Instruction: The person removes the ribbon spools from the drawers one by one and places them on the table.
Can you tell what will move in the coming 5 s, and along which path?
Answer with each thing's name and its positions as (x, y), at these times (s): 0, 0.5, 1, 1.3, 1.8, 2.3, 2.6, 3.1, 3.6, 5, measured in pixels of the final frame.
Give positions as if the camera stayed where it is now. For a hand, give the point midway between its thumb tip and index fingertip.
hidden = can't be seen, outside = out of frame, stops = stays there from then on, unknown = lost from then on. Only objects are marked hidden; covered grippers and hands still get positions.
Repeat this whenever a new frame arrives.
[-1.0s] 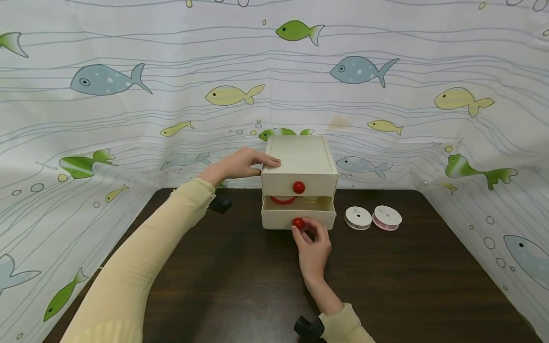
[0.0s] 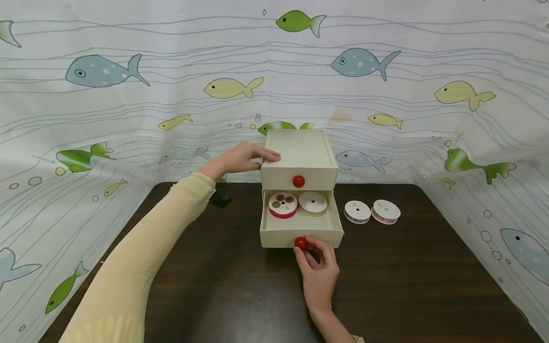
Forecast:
red ribbon spool: (283, 204) (283, 204) (283, 204) (283, 204) (283, 204) (283, 204) (283, 204) (286, 210) (283, 213) (289, 221)
right hand: (296, 245) (295, 255) (303, 247) (309, 226) (306, 193) (288, 188) (278, 205) (276, 214) (274, 219) (279, 228)

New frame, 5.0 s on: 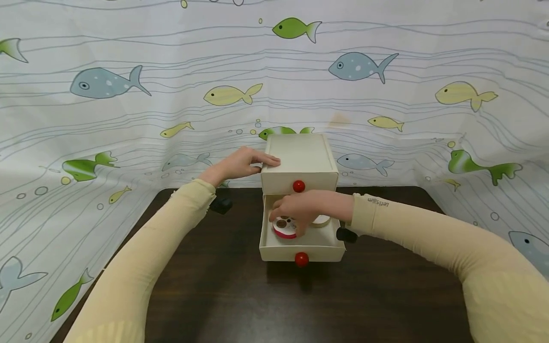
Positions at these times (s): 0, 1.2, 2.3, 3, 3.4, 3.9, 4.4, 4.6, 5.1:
red ribbon spool: (287, 226) (364, 202) (369, 242) stops
pale yellow ribbon spool: (318, 218) (318, 218) (318, 218) (318, 218) (318, 218) (318, 218) (315, 213) (310, 216) (285, 222)
right hand: (279, 233) (353, 205) (360, 248) (359, 238) (352, 219) (320, 214) (315, 212) (306, 218) (278, 229)

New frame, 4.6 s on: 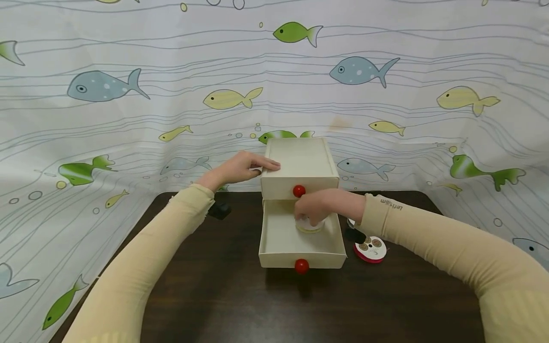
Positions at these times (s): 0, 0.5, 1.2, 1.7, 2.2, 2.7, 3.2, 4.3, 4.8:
pale yellow ribbon spool: (311, 222) (285, 228) (283, 227) (285, 232) (291, 229) (305, 228) (328, 221) (389, 211) (400, 225)
right hand: (307, 223) (279, 235) (275, 234) (278, 240) (283, 237) (297, 235) (319, 227) (378, 215) (392, 228)

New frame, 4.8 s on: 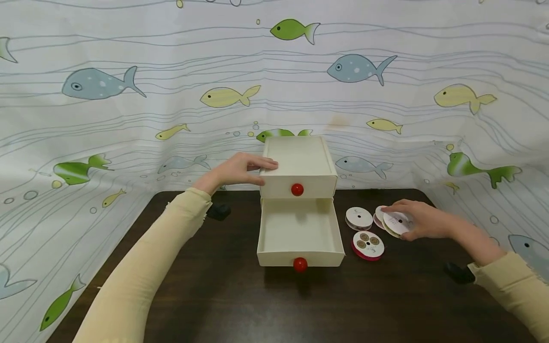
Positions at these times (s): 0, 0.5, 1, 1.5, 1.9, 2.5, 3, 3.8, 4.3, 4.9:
cream drawer with red knob: (300, 248) (300, 248) (300, 248) (300, 248) (300, 248) (300, 248) (300, 248) (300, 248) (300, 241) (299, 222)
pale yellow ribbon spool: (398, 223) (399, 236) (399, 242) stops
right hand: (389, 226) (390, 238) (391, 245) (390, 246) (390, 236) (345, 228) (310, 260) (301, 273) (301, 263) (298, 235)

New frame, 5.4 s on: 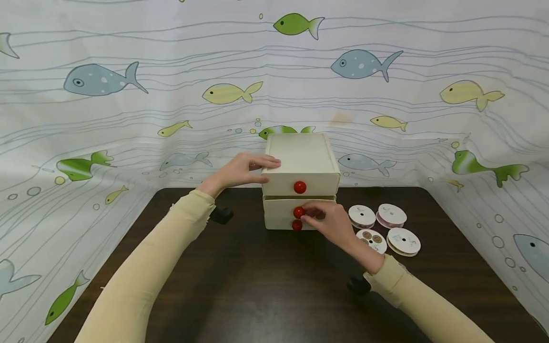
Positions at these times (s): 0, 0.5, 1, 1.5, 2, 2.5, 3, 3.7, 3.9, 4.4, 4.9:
cream drawer with red knob: (297, 224) (297, 224) (297, 224) (297, 224) (297, 222) (297, 222) (298, 223) (298, 223) (298, 228) (300, 239) (300, 252)
right hand: (298, 215) (298, 211) (301, 220) (294, 225) (291, 225) (291, 224) (290, 224) (291, 226) (293, 231) (294, 247) (294, 264)

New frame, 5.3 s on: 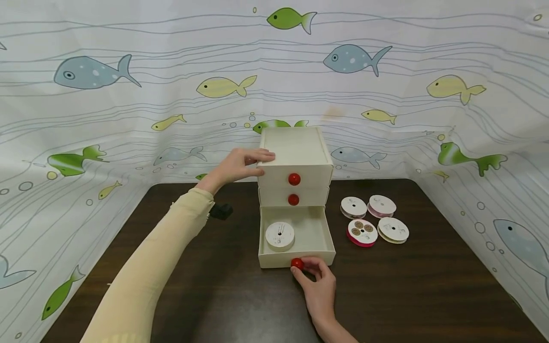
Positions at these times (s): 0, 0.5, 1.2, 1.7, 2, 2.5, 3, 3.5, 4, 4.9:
white ribbon spool: (280, 235) (280, 235) (280, 235) (280, 235) (280, 235) (279, 234) (280, 233) (283, 230) (294, 219) (346, 223)
right hand: (291, 265) (298, 260) (295, 220) (274, 210) (266, 217) (270, 242) (272, 245) (275, 242) (283, 232) (339, 234)

